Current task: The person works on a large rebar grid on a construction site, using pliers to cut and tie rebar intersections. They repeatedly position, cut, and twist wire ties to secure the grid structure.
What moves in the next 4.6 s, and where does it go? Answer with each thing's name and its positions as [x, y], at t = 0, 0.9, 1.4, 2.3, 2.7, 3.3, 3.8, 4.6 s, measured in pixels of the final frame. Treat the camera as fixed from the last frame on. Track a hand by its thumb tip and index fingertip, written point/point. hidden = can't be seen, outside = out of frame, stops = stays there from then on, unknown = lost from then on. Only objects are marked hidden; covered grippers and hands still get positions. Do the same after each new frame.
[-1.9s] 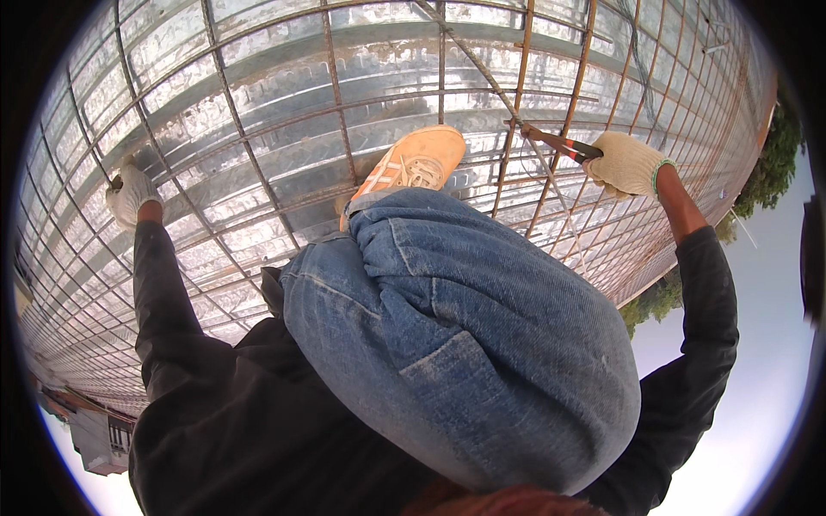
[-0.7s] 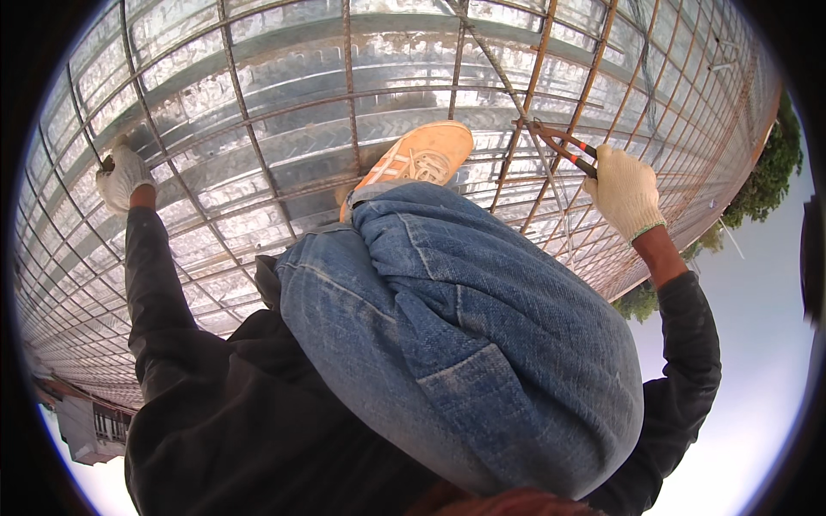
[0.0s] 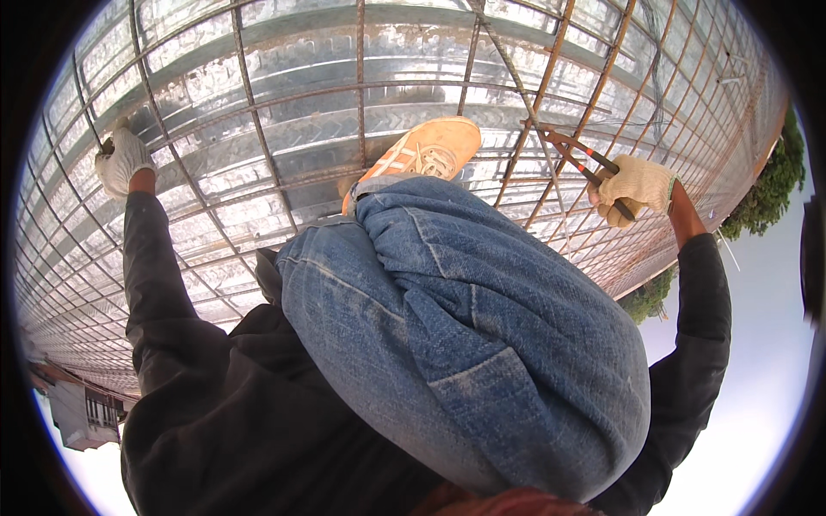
rusty pliers with orange and black handles: [581, 160] [585, 161] [576, 155] [573, 159] [578, 170] [540, 218] [538, 224] [502, 222]
left hand: [118, 124]/[114, 132] [130, 109]/[131, 110] [115, 128]/[112, 135] [115, 131]/[109, 141] [118, 122]/[116, 126] [116, 109]/[103, 112] [539, 183]/[530, 176] [519, 136]/[503, 135]
right hand: [601, 196]/[598, 200] [621, 177]/[624, 173] [592, 187]/[599, 192] [587, 194]/[594, 192] [590, 188]/[586, 206] [542, 243]/[528, 251] [528, 256]/[504, 256] [488, 253]/[500, 225]

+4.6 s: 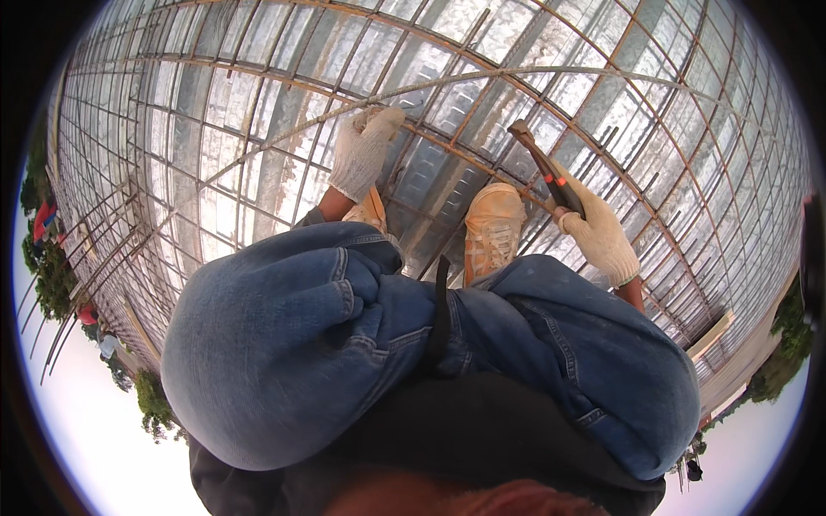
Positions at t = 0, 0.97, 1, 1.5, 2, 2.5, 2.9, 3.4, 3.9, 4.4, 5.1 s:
rusty pliers with orange and black handles: [546, 169] [583, 187] stops
short thin wire tie: hidden [477, 108] [478, 108] [537, 84] [513, 125] [543, 82] [513, 30] [507, 36] [515, 40] [509, 61] hidden
left hand: [400, 112]/[400, 126] [477, 122]/[494, 118] [478, 124]/[496, 119] [469, 60]/[465, 48] [483, 58]/[477, 46] [478, 52]/[475, 37] [484, 52]/[480, 37] [492, 56]/[485, 40] [488, 56]/[483, 40] [496, 120]/[505, 102] [499, 110]/[516, 95]
right hand: [564, 218]/[557, 171] [487, 160]/[486, 141] [493, 160]/[489, 144] [547, 110]/[539, 101] [538, 141]/[523, 130] [560, 105]/[551, 73] [549, 32]/[536, 17] [525, 17]/[529, 14] [528, 19]/[523, 17] [515, 37]/[519, 44] [513, 37]/[519, 39]

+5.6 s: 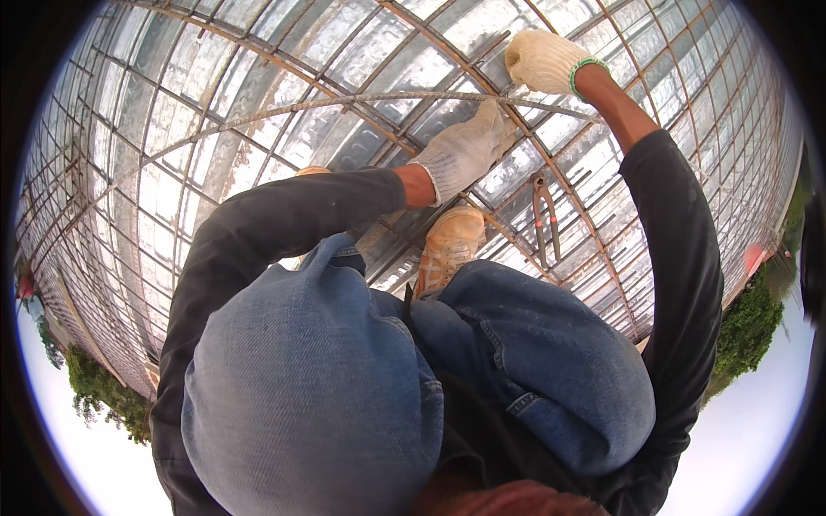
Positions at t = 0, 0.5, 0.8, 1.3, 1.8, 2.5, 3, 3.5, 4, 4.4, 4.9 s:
short thin wire tie: hidden hidden hidden hidden hidden [510, 106] [504, 103] [497, 100] [505, 101] [493, 99] [494, 95]
left hand: [473, 139]/[503, 125] [476, 145]/[486, 135] [472, 151]/[485, 142] [502, 192]/[485, 154] [514, 126]/[510, 132] [505, 106]/[507, 115] [508, 114]/[513, 114] [511, 113]/[511, 122] [484, 108]/[495, 116] [507, 72]/[513, 88] [549, 70]/[540, 60]
right hand: [520, 71]/[523, 72] [520, 73]/[526, 73] [533, 84]/[523, 71] [547, 66]/[538, 57] [541, 68]/[536, 59] [514, 111]/[516, 104] [511, 163]/[512, 137] [512, 103]/[510, 90] [519, 108]/[521, 97] [497, 121]/[508, 107] [495, 129]/[488, 116]

